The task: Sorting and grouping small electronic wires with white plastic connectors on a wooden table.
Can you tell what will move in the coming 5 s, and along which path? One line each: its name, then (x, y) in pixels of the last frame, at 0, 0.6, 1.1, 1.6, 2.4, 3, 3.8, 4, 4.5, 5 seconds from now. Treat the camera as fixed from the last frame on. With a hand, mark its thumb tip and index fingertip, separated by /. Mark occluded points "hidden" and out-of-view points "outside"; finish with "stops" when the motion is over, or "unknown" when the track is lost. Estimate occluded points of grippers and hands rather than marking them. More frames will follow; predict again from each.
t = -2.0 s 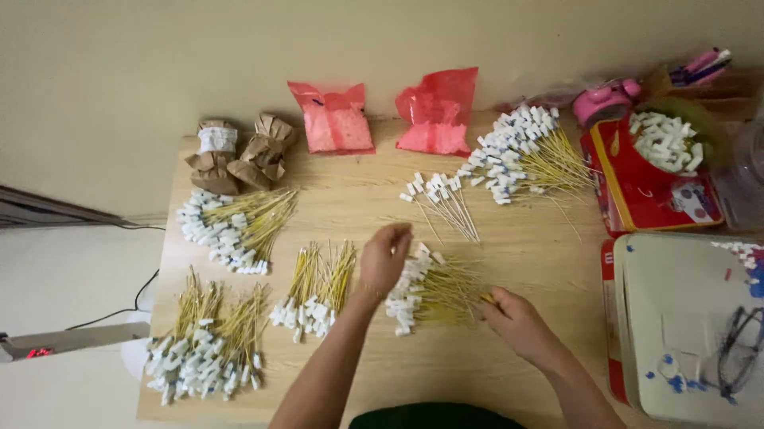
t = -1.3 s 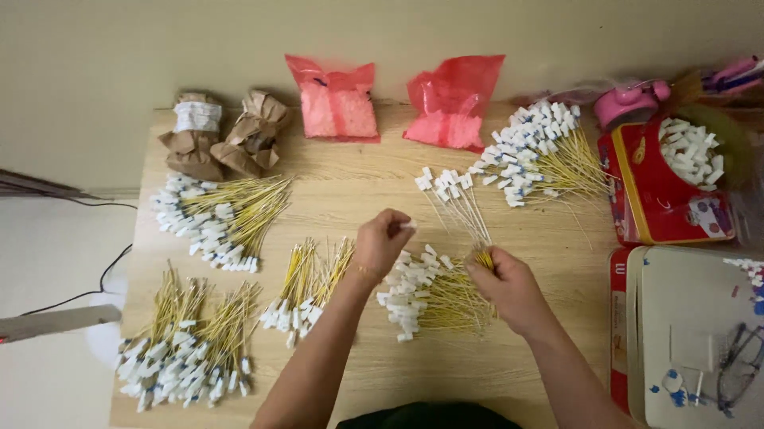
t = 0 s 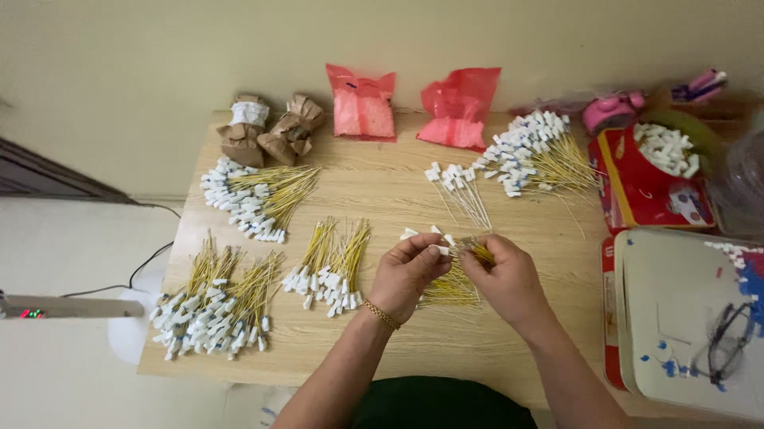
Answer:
bundle of yellow wires: (480, 251) (483, 257) (473, 248) (495, 232) (492, 221) (483, 237) (482, 247) (478, 245) (470, 251) (508, 235)
wire with white connector: (442, 250) (453, 255) (451, 249) (414, 239) hidden hidden hidden hidden hidden hidden
wire with white connector: hidden hidden hidden hidden hidden (450, 241) (450, 244) (449, 244) (449, 248) (430, 247)
left hand: (435, 248)/(437, 238) (449, 255)/(450, 243) (447, 248)/(448, 239) (418, 238)/(423, 232) (425, 201)/(421, 191) (446, 239)/(449, 238) (443, 237)/(443, 233) (444, 239)/(443, 236) (444, 247)/(442, 246) (438, 255)/(432, 247)
right hand: (461, 257)/(468, 257) (464, 264)/(471, 259) (464, 254)/(465, 253) (488, 235)/(481, 234) (483, 225)/(479, 226) (469, 241)/(465, 244) (463, 253)/(466, 259) (463, 252)/(464, 260) (457, 256)/(461, 267) (492, 236)/(486, 239)

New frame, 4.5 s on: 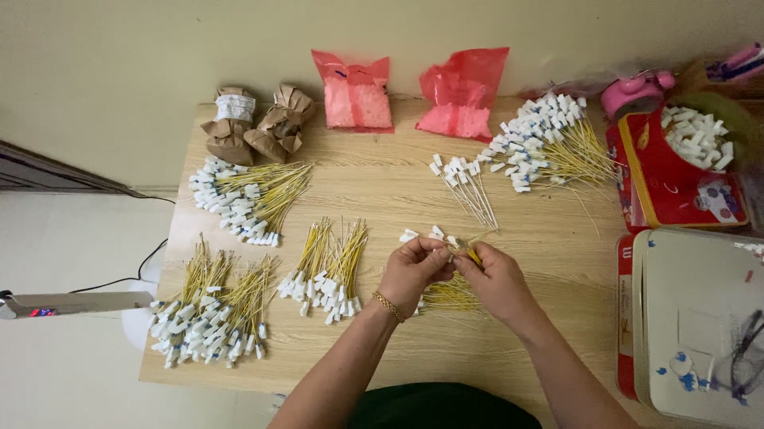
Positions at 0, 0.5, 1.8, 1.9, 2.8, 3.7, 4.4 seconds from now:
bundle of yellow wires: (473, 255) (516, 234) (482, 244) (484, 250) (485, 254) (462, 252) (496, 226)
wire with white connector: (450, 250) (432, 244) hidden hidden hidden hidden hidden
wire with white connector: hidden hidden (441, 237) (443, 243) (448, 250) (438, 254) hidden
left hand: (445, 250)/(443, 247) (440, 253)/(434, 244) (431, 238)/(438, 225) (431, 240)/(441, 232) (434, 237)/(446, 241) (436, 240)/(434, 242) (424, 186)/(423, 178)
right hand: (458, 261)/(463, 272) (499, 236)/(492, 238) (467, 250)/(470, 246) (467, 258)/(473, 252) (472, 261)/(471, 257) (457, 262)/(457, 254) (488, 233)/(483, 232)

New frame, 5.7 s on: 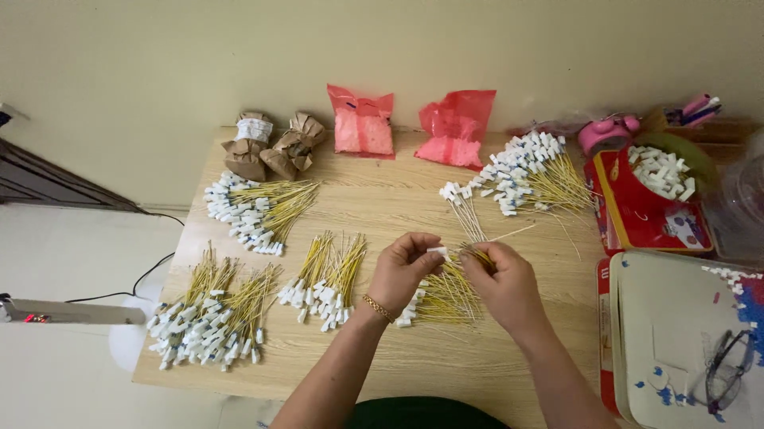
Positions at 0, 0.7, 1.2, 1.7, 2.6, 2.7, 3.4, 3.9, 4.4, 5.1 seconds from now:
bundle of yellow wires: (477, 254) (475, 259) (471, 260) (474, 269) (491, 251) (491, 249) (491, 252) (483, 238) (472, 258) (469, 261)
bunch of white wires with connectors: (461, 204) (461, 204) (461, 204) (461, 204) (444, 223) (445, 226) (435, 219) stops
wire with white connector: (439, 251) (452, 261) (453, 259) hidden hidden hidden hidden hidden hidden hidden
wire with white connector: hidden hidden hidden hidden hidden hidden (422, 230) (438, 231) (440, 255) (446, 260)
left hand: (439, 254)/(436, 240) (445, 264)/(448, 255) (444, 264)/(447, 257) (443, 234)/(447, 226) (437, 217)/(439, 206) (434, 215)/(435, 210) (421, 237)/(420, 226) (437, 242)/(440, 225) (431, 258)/(439, 245) (441, 262)/(449, 250)
right hand: (459, 266)/(464, 259) (467, 267)/(467, 263) (459, 268)/(462, 265) (469, 274)/(473, 286) (483, 251)/(477, 256) (480, 251)/(478, 254) (478, 257)/(476, 256) (472, 246)/(474, 240) (459, 266)/(461, 257) (462, 267)/(460, 263)

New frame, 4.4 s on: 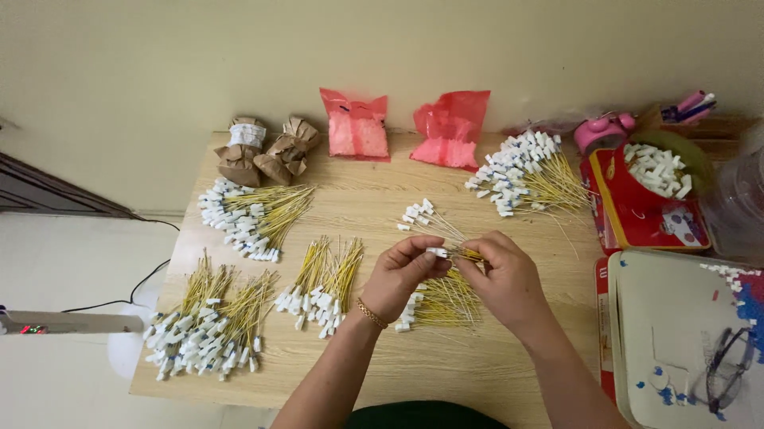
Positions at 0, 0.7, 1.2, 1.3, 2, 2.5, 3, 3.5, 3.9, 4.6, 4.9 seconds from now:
bundle of yellow wires: (470, 254) (467, 257) (453, 268) (458, 265) (475, 246) (478, 249) (472, 254) (464, 250) (455, 260) (474, 243) (466, 237)
wire with white connector: hidden (407, 225) (407, 225) (407, 225) (407, 241) (434, 246) (435, 255) (442, 258) (440, 264) hidden hidden
left hand: (429, 255)/(437, 242) (440, 258)/(447, 247) (410, 247)/(411, 234) (405, 238)/(404, 228) (408, 249)/(407, 241) (433, 253)/(432, 237) (426, 255)/(432, 245) (433, 256)/(436, 250) (437, 263)/(437, 256) (412, 236)/(414, 230) (425, 242)/(424, 229)
right hand: (457, 262)/(459, 253) (460, 263)/(459, 259) (454, 276)/(454, 279) (459, 273)/(460, 276) (463, 253)/(463, 248) (460, 254)/(457, 250) (457, 260)/(458, 263) (455, 256)/(456, 265) (455, 271)/(454, 274) (467, 249)/(463, 246) (454, 246)/(451, 242)

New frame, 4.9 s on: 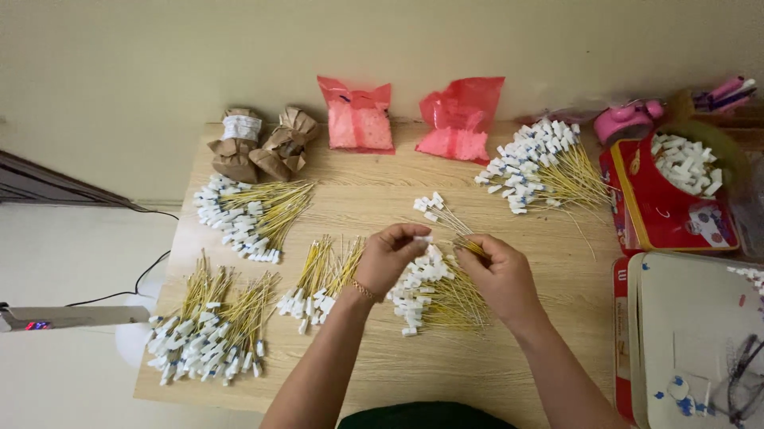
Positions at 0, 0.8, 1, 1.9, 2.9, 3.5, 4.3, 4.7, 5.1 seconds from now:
bundle of yellow wires: (473, 247) (477, 263) (475, 266) (468, 261) (478, 246) (475, 253) (470, 268) stops
wire with white connector: (424, 238) (432, 255) (439, 261) (441, 259) hidden hidden hidden hidden hidden
wire with white connector: hidden hidden hidden (429, 220) (429, 223) (436, 252) (444, 271) (435, 263) (433, 265)
left hand: (428, 248)/(427, 233) (423, 256)/(431, 242) (430, 259)/(437, 246) (435, 258)/(438, 247) (429, 229)/(429, 220) (426, 252)/(429, 244) (437, 267)/(439, 259) (426, 262)/(425, 247) (427, 264)/(425, 247)
right hand: (459, 257)/(456, 251) (465, 269)/(465, 263) (463, 272)/(461, 265) (455, 266)/(453, 267) (472, 250)/(469, 254) (458, 260)/(457, 261) (451, 282)/(451, 271) (459, 279)/(460, 276) (455, 280)/(461, 277)

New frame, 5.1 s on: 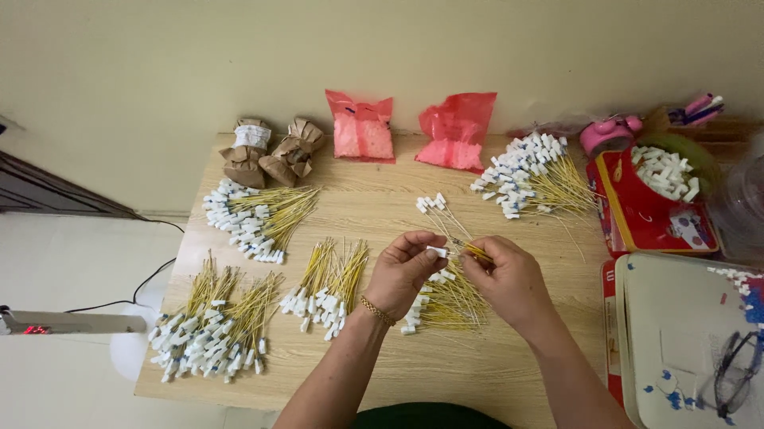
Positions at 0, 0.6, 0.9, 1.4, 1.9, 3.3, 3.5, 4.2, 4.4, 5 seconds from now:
bundle of yellow wires: (475, 251) (470, 248) (461, 251) (455, 261) (470, 254) (474, 250) (477, 252) (478, 252) (474, 253) (465, 254)
wire with white connector: hidden hidden hidden hidden (423, 208) (446, 253) (434, 250) (436, 251) stops
left hand: (433, 251)/(430, 235) (437, 252)/(431, 236) (441, 255)/(436, 244) (439, 263)/(436, 255) (420, 221)/(425, 217) (440, 251)/(444, 250) (437, 251)/(440, 242) (434, 252)/(437, 238) (438, 254)/(440, 240) (436, 256)/(439, 245)

